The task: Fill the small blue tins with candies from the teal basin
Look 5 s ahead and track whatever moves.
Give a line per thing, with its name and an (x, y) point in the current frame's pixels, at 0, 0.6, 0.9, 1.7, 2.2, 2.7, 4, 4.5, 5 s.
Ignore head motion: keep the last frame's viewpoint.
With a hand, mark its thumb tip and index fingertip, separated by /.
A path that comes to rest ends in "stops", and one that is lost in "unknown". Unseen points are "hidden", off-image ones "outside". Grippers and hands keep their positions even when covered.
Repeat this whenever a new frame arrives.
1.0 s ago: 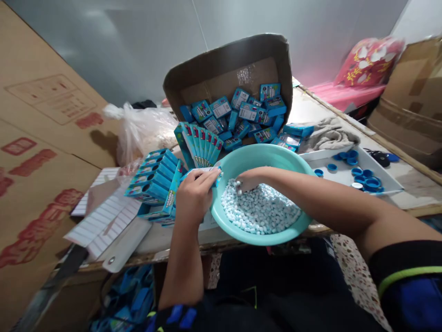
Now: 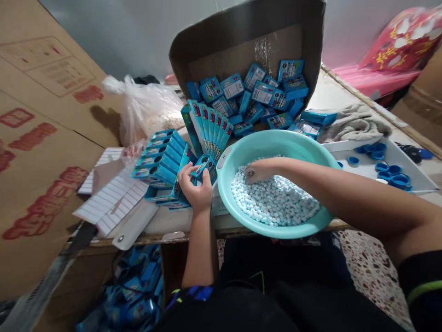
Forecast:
small blue candy tin: (202, 169) (205, 170) (205, 170) (203, 168) (212, 163) (214, 162) (206, 173) stops
left hand: (205, 171)/(198, 169) (170, 195)/(163, 185) (167, 198)/(162, 191) (214, 174)/(187, 162) (214, 173)/(221, 160) (212, 173)/(220, 163) (267, 200)/(266, 197) (299, 224)/(290, 222) (249, 173)/(249, 173)

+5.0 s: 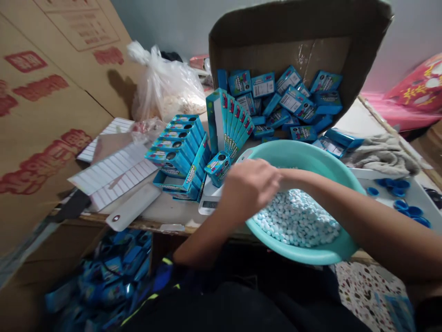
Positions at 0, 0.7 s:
left hand: (279, 181)/(276, 180) (228, 170)/(224, 166)

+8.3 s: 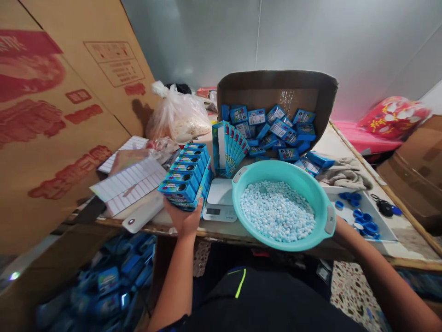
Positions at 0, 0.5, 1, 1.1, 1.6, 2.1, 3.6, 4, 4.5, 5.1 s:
handful of blue caps: hidden hidden (307, 185) (277, 194) (278, 195) (286, 192) hidden (275, 194) stops
round blue cap: hidden hidden hidden hidden (279, 203) (194, 133) hidden hidden hidden hidden
round blue cap: hidden hidden hidden hidden hidden hidden hidden (276, 203) (275, 194) (249, 179)
left hand: (201, 198)/(165, 192) (202, 198)/(164, 194) (229, 221)/(224, 212) (270, 228)/(261, 205) (271, 209)/(277, 202) (197, 142)/(197, 138) (285, 208)/(290, 202) (276, 211)/(270, 209) (276, 205)/(273, 204) (251, 188)/(248, 186)
right hand: (313, 222)/(309, 221) (321, 219)/(315, 220) (306, 170)/(301, 183) (273, 172)/(273, 188) (275, 180)/(273, 187) (284, 177)/(284, 182) unknown

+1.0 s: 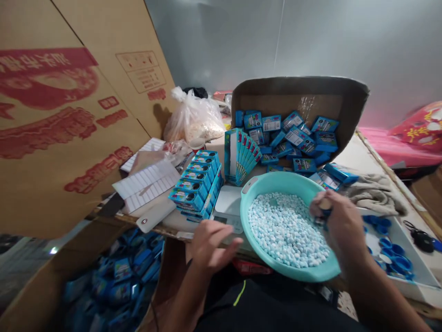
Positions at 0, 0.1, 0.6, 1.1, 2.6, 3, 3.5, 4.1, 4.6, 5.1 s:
handful of blue caps: (325, 210) (289, 217) (290, 213) (300, 212) hidden (287, 213) (288, 215) (289, 215) (290, 218) (282, 223)
round blue cap: hidden hidden (291, 223) (206, 141) hidden hidden hidden hidden hidden hidden
round blue cap: hidden hidden hidden hidden hidden (287, 223) (287, 216) (260, 197) (206, 162) (206, 161)
left hand: (235, 238)/(231, 230) (279, 254)/(271, 228) (281, 230)/(289, 223) (209, 150)/(210, 145) (297, 232)/(304, 225) (287, 233)/(281, 229) (287, 229)/(284, 227) (261, 208)/(257, 205) (218, 164)/(212, 164) (218, 165)/(212, 163)
right hand: (325, 193)/(319, 206) (287, 192)/(285, 209) (288, 196)/(286, 204) (298, 194)/(298, 201) unknown

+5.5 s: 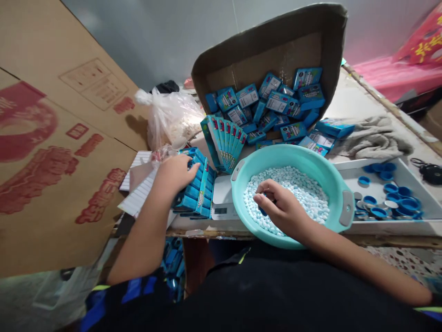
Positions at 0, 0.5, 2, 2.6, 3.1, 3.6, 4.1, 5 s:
handful of blue caps: (266, 202) (275, 192) (262, 200) (266, 198) (265, 198) hidden hidden hidden
round blue cap: hidden hidden hidden (233, 193) (174, 174) hidden hidden hidden
round blue cap: hidden hidden hidden hidden hidden hidden (266, 206) (166, 194)
left hand: (201, 166)/(198, 164) (281, 209)/(282, 205) (212, 178)/(211, 170) (225, 194)/(230, 189) (187, 179)/(179, 176) (188, 181)/(181, 173) (271, 214)/(269, 206) (181, 190)/(180, 194)
right hand: (253, 198)/(259, 202) (269, 175)/(267, 187) (257, 187)/(260, 198) (257, 192)/(261, 197) (255, 199)/(256, 199) (253, 206)/(253, 202) (267, 185)/(257, 191) (246, 229)/(242, 218)

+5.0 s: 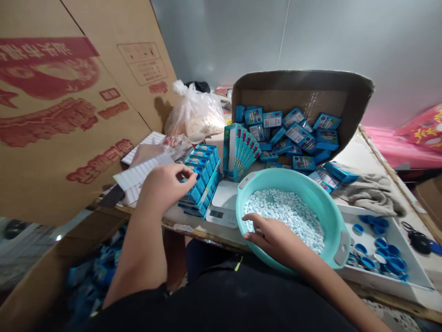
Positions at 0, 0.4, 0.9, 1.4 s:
left hand: (197, 177)/(193, 180) (193, 180)/(189, 179) (194, 179)/(193, 165) unknown
right hand: (246, 234)/(243, 223) (246, 231)/(243, 221) (247, 225)/(245, 216) (246, 222)/(246, 214)

